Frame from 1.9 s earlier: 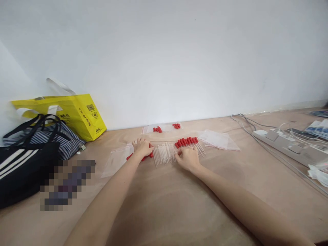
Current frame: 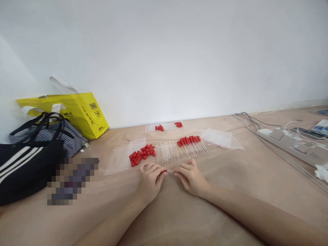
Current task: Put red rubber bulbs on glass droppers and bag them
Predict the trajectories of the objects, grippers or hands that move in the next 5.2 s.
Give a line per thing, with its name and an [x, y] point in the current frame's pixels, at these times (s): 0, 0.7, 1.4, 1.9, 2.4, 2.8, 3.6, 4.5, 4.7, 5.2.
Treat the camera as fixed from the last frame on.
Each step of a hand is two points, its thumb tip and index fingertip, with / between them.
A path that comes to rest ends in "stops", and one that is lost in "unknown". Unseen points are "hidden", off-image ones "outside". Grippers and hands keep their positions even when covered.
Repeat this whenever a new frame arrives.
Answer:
red rubber bulb: [165, 172] [167, 176] [167, 176] [167, 162] [179, 143] stops
clear glass dropper tube: [173, 172] [174, 176] [174, 175] [177, 164] hidden hidden [185, 151] stops
red rubber bulb: hidden hidden hidden hidden hidden hidden [152, 142] [164, 172] stops
clear glass dropper tube: hidden hidden hidden hidden hidden hidden [177, 157] [176, 171] [176, 168] [173, 170]
left hand: [165, 172]/[167, 173] [168, 176]/[169, 180] [166, 176]/[166, 181] [164, 174]/[163, 162] [156, 169]/[155, 159] [149, 159]/[149, 154] [155, 143]/[154, 145] [165, 172]/[167, 174] [164, 172]/[166, 172] [165, 170]/[167, 171]
right hand: [177, 173]/[174, 175] [176, 176]/[172, 178] [178, 175]/[175, 175] [180, 167]/[176, 165] [183, 148]/[183, 148] [181, 149]/[182, 151] [181, 159]/[183, 159] [181, 169]/[183, 171] [181, 167]/[181, 170] [178, 171]/[175, 174]

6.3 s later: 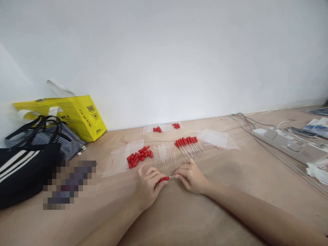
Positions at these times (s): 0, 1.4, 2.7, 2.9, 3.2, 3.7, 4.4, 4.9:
red rubber bulb: [164, 179] [173, 144] stops
clear glass dropper tube: [174, 177] [177, 151] hidden hidden [179, 152] stops
red rubber bulb: hidden hidden [145, 144] [159, 165] [161, 175] [162, 174] [163, 170] [163, 171]
clear glass dropper tube: hidden hidden hidden [179, 155] [175, 171] [174, 169] [172, 168] [171, 171]
left hand: [166, 179]/[167, 181] [157, 171]/[158, 171] [147, 145]/[146, 147] [159, 165]/[158, 166] [163, 175]/[164, 175] [163, 175]/[166, 174] [163, 171]/[165, 169] [164, 172]/[166, 172]
right hand: [177, 175]/[176, 179] [179, 153]/[179, 155] [176, 150]/[179, 153] [181, 155]/[181, 157] [183, 170]/[183, 172] [178, 172]/[182, 169] [177, 169]/[173, 170] [176, 173]/[171, 173]

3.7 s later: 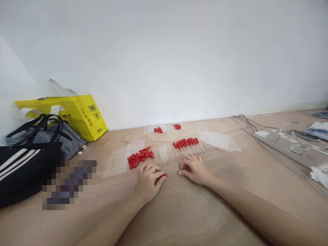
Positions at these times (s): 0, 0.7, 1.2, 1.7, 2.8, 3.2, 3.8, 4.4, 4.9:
red rubber bulb: [163, 176] [164, 171] [164, 172] [166, 177] [164, 171] [175, 145] stops
clear glass dropper tube: [175, 171] [173, 169] [172, 172] [174, 176] [174, 172] [178, 151] hidden hidden [179, 154]
left hand: [164, 177]/[167, 175] [163, 173]/[166, 170] [165, 173]/[167, 173] [168, 177]/[169, 179] [164, 175]/[163, 166] [154, 166]/[153, 164] [146, 158]/[146, 157] unknown
right hand: [179, 173]/[183, 170] [178, 170]/[174, 171] [177, 174]/[172, 174] [180, 175]/[175, 178] [178, 172]/[177, 172] [180, 150]/[180, 150] [177, 153]/[178, 154] [177, 155]/[179, 155] [187, 172]/[189, 174]

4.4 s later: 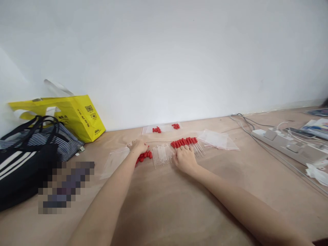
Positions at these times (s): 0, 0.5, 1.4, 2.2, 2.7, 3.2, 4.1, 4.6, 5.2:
red rubber bulb: hidden [160, 178] [161, 174] [165, 178] [167, 179] [167, 179] [168, 179] [166, 153] [171, 144]
clear glass dropper tube: hidden [176, 173] [174, 171] [172, 176] [174, 178] [174, 178] [174, 178] [175, 160] hidden
right hand: [176, 155]/[178, 155] [186, 172]/[188, 174] [182, 170]/[181, 173] [184, 175]/[178, 176] [179, 177]/[179, 179] [177, 177]/[179, 179] [177, 178]/[175, 179] [179, 164]/[177, 164] [173, 152]/[173, 152]

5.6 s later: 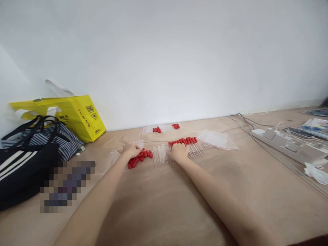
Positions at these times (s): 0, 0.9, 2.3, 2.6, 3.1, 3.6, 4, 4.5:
red rubber bulb: [137, 147] [159, 174] [165, 171] [164, 173] [166, 178] [164, 176] [165, 176] [170, 145]
clear glass dropper tube: hidden [175, 162] [173, 169] [171, 173] [172, 177] [173, 175] [172, 175] [177, 152]
left hand: [141, 148]/[139, 150] [158, 174]/[159, 174] [163, 173]/[169, 169] [164, 173]/[167, 172] [167, 176]/[169, 180] [166, 177]/[167, 175] [163, 175]/[166, 178] [154, 168]/[152, 157]
right hand: [171, 150]/[173, 150] [181, 162]/[182, 164] [179, 168]/[178, 171] [177, 173]/[173, 173] [180, 175]/[175, 178] [177, 174]/[174, 174] [178, 173]/[177, 175] [181, 151]/[180, 152]

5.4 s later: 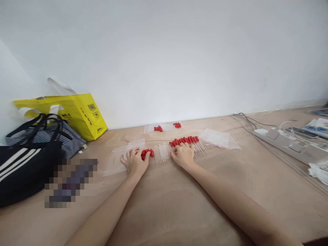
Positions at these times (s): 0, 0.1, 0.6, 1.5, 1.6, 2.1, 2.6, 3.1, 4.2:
red rubber bulb: hidden hidden [144, 147] [164, 176] [166, 175] [164, 171] [164, 170] [165, 175] [166, 172]
clear glass dropper tube: hidden hidden [170, 150] [175, 172] [175, 173] [174, 169] [172, 170] [171, 174] [174, 172]
left hand: [148, 152]/[145, 152] [148, 151]/[145, 151] [145, 149]/[144, 150] [166, 177]/[166, 175] [166, 176]/[168, 175] [163, 172]/[167, 171] [163, 170]/[167, 170] [165, 173]/[169, 177] [164, 172]/[166, 174]
right hand: [173, 151]/[176, 152] [173, 152]/[176, 152] [173, 151]/[176, 152] [182, 173]/[179, 170] [181, 173]/[178, 171] [182, 168]/[181, 171] [180, 173]/[174, 172] [183, 174]/[173, 174] [178, 172]/[177, 172]

